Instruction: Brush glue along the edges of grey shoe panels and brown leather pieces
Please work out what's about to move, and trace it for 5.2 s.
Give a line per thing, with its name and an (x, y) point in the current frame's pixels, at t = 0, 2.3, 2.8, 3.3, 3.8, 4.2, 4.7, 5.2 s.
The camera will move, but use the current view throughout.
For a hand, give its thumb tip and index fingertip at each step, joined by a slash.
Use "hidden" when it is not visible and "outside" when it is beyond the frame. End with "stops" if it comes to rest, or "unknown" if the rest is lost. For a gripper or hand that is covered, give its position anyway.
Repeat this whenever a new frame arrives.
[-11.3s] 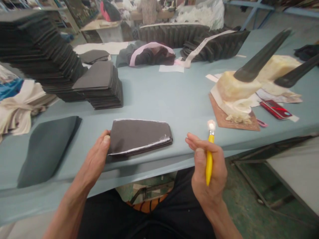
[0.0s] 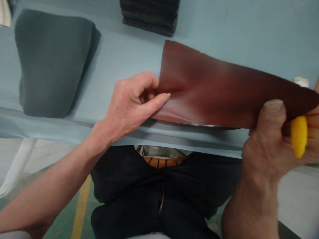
yellow-handled glue brush: (300, 123) (281, 115) (281, 114) (280, 115) outside (275, 90) (243, 95) (233, 95)
brown leather piece: (227, 90) (200, 91) (201, 92) (197, 92) (206, 97) (206, 95) (203, 93) (199, 94)
right hand: (264, 107)/(273, 110) (265, 101)/(255, 111) (264, 101)/(256, 111) (265, 104)/(256, 112) (288, 113)/(303, 119) (200, 115)/(224, 97) (172, 118)/(205, 97) (161, 119)/(198, 94)

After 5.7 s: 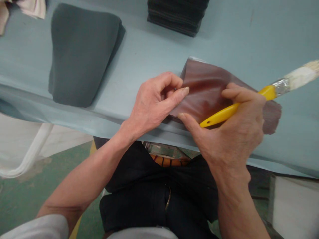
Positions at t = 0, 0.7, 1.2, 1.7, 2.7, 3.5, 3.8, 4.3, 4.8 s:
yellow-handled glue brush: (262, 96) (256, 98) (272, 90) (293, 84) (279, 83) (270, 90) outside outside (311, 96)
brown leather piece: (219, 96) (223, 97) (225, 95) (221, 98) (231, 97) (229, 100) (232, 100) (237, 100) (227, 100)
left hand: (196, 90)/(179, 98) (184, 92)/(177, 98) (182, 89)/(175, 79) (178, 86)/(173, 68) (206, 111)/(198, 92) (194, 98)/(197, 83) (197, 101)/(201, 85) (218, 105)/(215, 96) (214, 94)/(211, 95)
right hand: (178, 114)/(221, 93) (181, 110)/(219, 94) (187, 106)/(226, 90) (194, 104)/(238, 83) (212, 98)/(223, 86) (205, 107)/(231, 91) (264, 113)/(283, 94) (268, 113)/(296, 96) (221, 106)/(257, 95)

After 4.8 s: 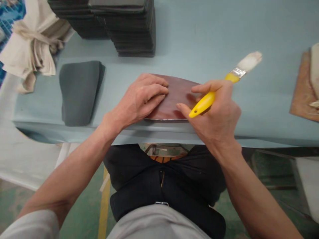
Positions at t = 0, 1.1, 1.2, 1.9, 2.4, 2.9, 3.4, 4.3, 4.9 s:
yellow-handled glue brush: (226, 84) (210, 77) (211, 78) (214, 82) (204, 90) (205, 88) (197, 90) (200, 90) (205, 88)
left hand: (165, 98)/(169, 98) (167, 100)/(170, 98) (168, 100)/(170, 98) (172, 110)/(172, 94) (173, 115)/(172, 95) (175, 117)/(176, 91) (177, 122)/(177, 85) (174, 126)/(171, 86) (176, 131)/(169, 82)
right hand: (177, 104)/(197, 91) (160, 110)/(181, 92) (161, 111)/(182, 93) (167, 108)/(187, 94) (164, 114)/(182, 100) (183, 103)/(181, 101) (176, 108)/(176, 101) (171, 107)/(184, 94) (172, 108)/(186, 93)

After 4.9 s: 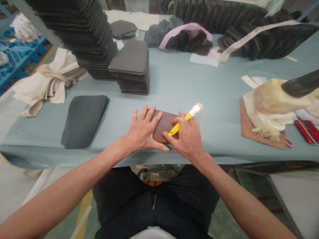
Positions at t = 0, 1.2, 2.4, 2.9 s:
yellow-handled glue brush: (185, 119) (185, 120) (211, 127) (216, 121)
brown leather piece: (164, 127) (168, 127) (168, 125) (171, 127)
left hand: (167, 152)/(160, 113) (173, 147)/(168, 115) (164, 135)/(164, 121) (173, 148)/(165, 120)
right hand: (163, 132)/(173, 122) (168, 135)/(173, 125) (194, 127)/(203, 128) (200, 121)/(206, 120)

